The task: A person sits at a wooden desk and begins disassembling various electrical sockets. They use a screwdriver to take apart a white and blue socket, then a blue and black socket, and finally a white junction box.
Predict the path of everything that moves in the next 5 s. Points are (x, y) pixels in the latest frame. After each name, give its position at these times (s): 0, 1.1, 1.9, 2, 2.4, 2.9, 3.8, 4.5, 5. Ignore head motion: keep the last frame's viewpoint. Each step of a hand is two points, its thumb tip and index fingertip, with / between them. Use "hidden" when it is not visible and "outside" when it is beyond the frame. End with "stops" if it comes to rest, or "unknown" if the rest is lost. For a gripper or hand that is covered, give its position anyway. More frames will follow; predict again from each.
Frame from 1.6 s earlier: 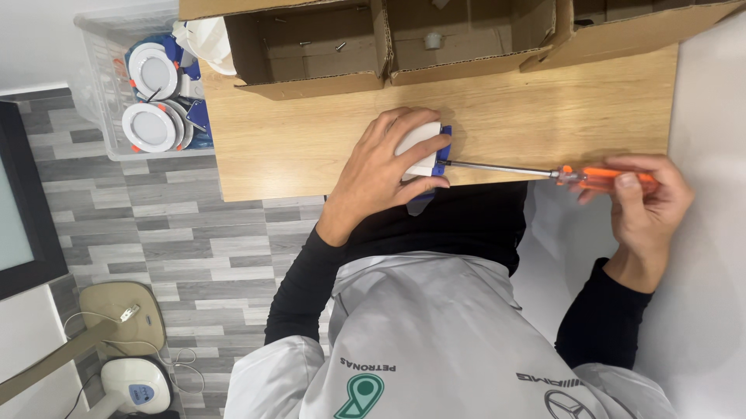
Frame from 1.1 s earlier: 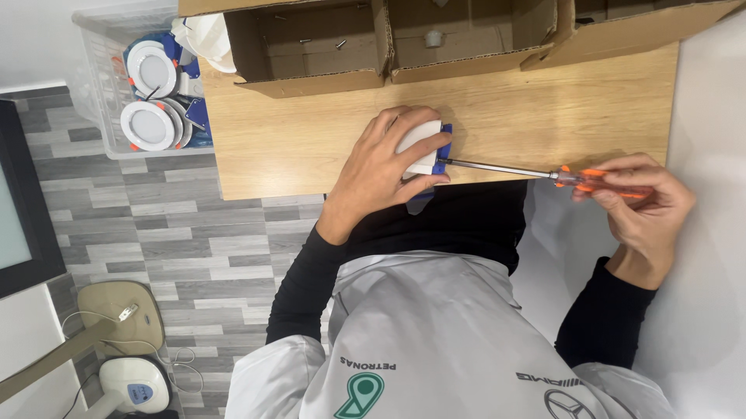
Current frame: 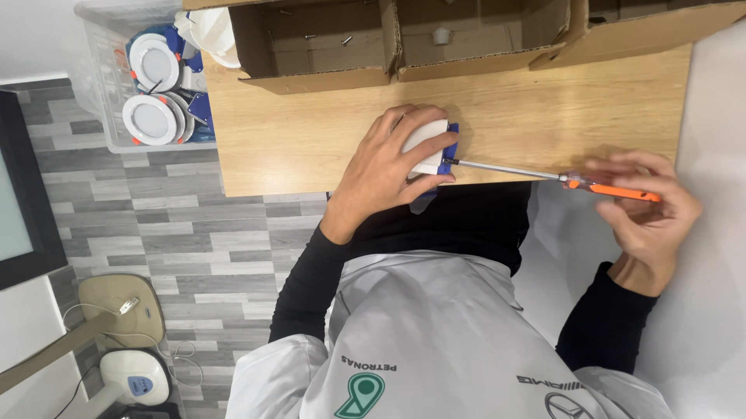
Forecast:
orange-handled screwdriver: (567, 179) (568, 182) (568, 181) (567, 183) (569, 182) (568, 181) (569, 179) (579, 186) (599, 170)
small metal screw: hidden hidden hidden hidden hidden (448, 162) (449, 160) (454, 160) (409, 111)
left hand: (456, 175)/(455, 136) (454, 173)/(454, 136) (454, 175)/(454, 136) (455, 175)/(454, 136) (453, 176)/(454, 139) (445, 164)/(453, 139) (441, 160)/(452, 139) (455, 161)/(454, 142) (405, 118)/(400, 112)
right hand: (598, 205)/(618, 185) (597, 197)/(611, 186) (602, 199)/(619, 165) (629, 173)/(603, 169) (604, 196)/(619, 187) (607, 180)/(611, 175) (598, 195)/(618, 190) (632, 206)/(624, 192) (661, 199)/(645, 181)

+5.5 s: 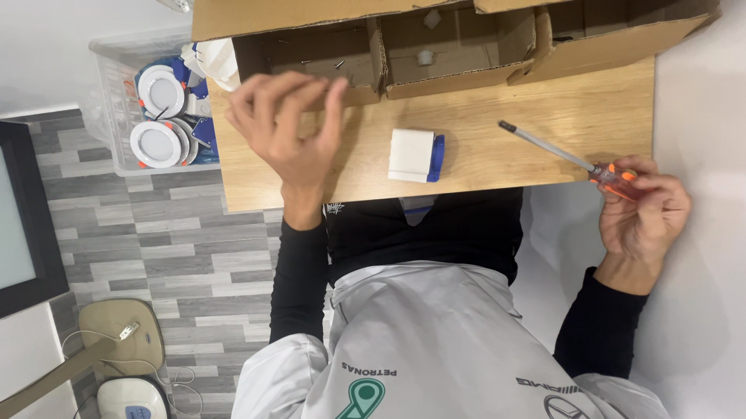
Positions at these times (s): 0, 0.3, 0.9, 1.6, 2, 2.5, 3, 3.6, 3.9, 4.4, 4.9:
orange-handled screwdriver: (593, 170) (590, 175) (574, 175) (557, 178) (553, 185) stops
small metal screw: (360, 96) (334, 77) stops
left hand: (340, 78)/(319, 87) (443, 173)/(419, 124) (448, 171)/(430, 135) (444, 170)/(435, 153) (441, 169)/(442, 157) stops
right hand: (659, 188)/(635, 186) (626, 201)/(632, 186) (645, 187)/(635, 177) (630, 189)/(620, 178) (612, 183)/(592, 186) (591, 204)/(595, 182) (605, 181)/(576, 177) (577, 206)/(594, 199) (602, 179)/(584, 185) (575, 202)/(595, 198) (585, 193)/(593, 187)

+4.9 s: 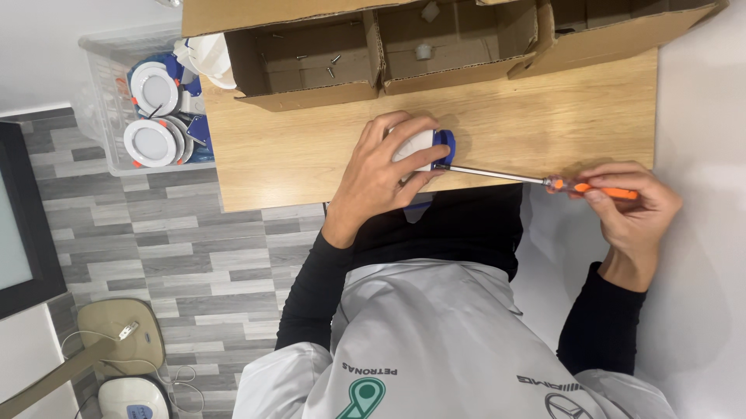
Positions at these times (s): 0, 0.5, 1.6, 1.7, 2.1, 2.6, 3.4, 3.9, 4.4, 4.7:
orange-handled screwdriver: (551, 183) (550, 183) (552, 177) (551, 178) (554, 180) (568, 183) (592, 162) (584, 168) (570, 172) (558, 172)
left hand: (441, 165)/(446, 152) (444, 167)/(444, 152) (432, 163)/(442, 153) (431, 163)/(442, 153) (432, 163)/(442, 153) (442, 165)/(444, 148) (350, 98)/(332, 99) (449, 174)/(427, 129) (447, 167)/(432, 147) (446, 169)/(435, 146)
right hand: (587, 189)/(595, 182) (593, 176)/(583, 178) (578, 192)/(601, 167) (613, 200)/(590, 165) (595, 192)/(599, 185) (608, 200)/(613, 194) (630, 192)/(639, 179) (660, 179)/(649, 170) (647, 177)/(634, 173) (629, 175)/(619, 171)

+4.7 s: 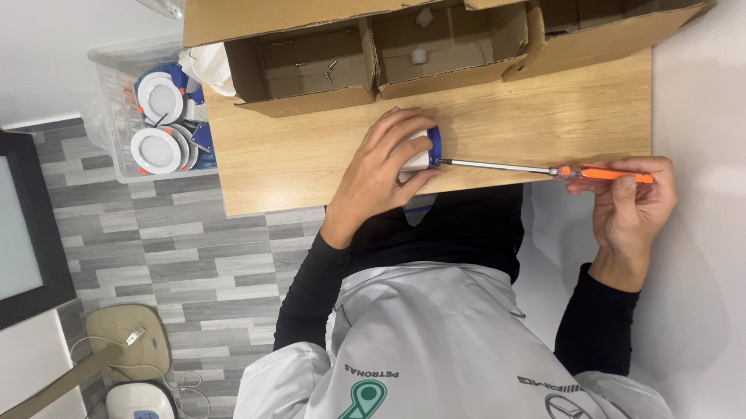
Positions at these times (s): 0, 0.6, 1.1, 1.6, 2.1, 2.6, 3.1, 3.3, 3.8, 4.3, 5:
right hand: (627, 173)/(618, 169) (615, 167)/(605, 165) (583, 187)/(596, 175) (594, 168)/(584, 174) (579, 190)/(597, 177) (584, 179)/(595, 170) (587, 169)/(585, 168) (580, 184)/(595, 174) (591, 168)/(585, 170) (612, 160)/(583, 161) (605, 157)/(587, 153)

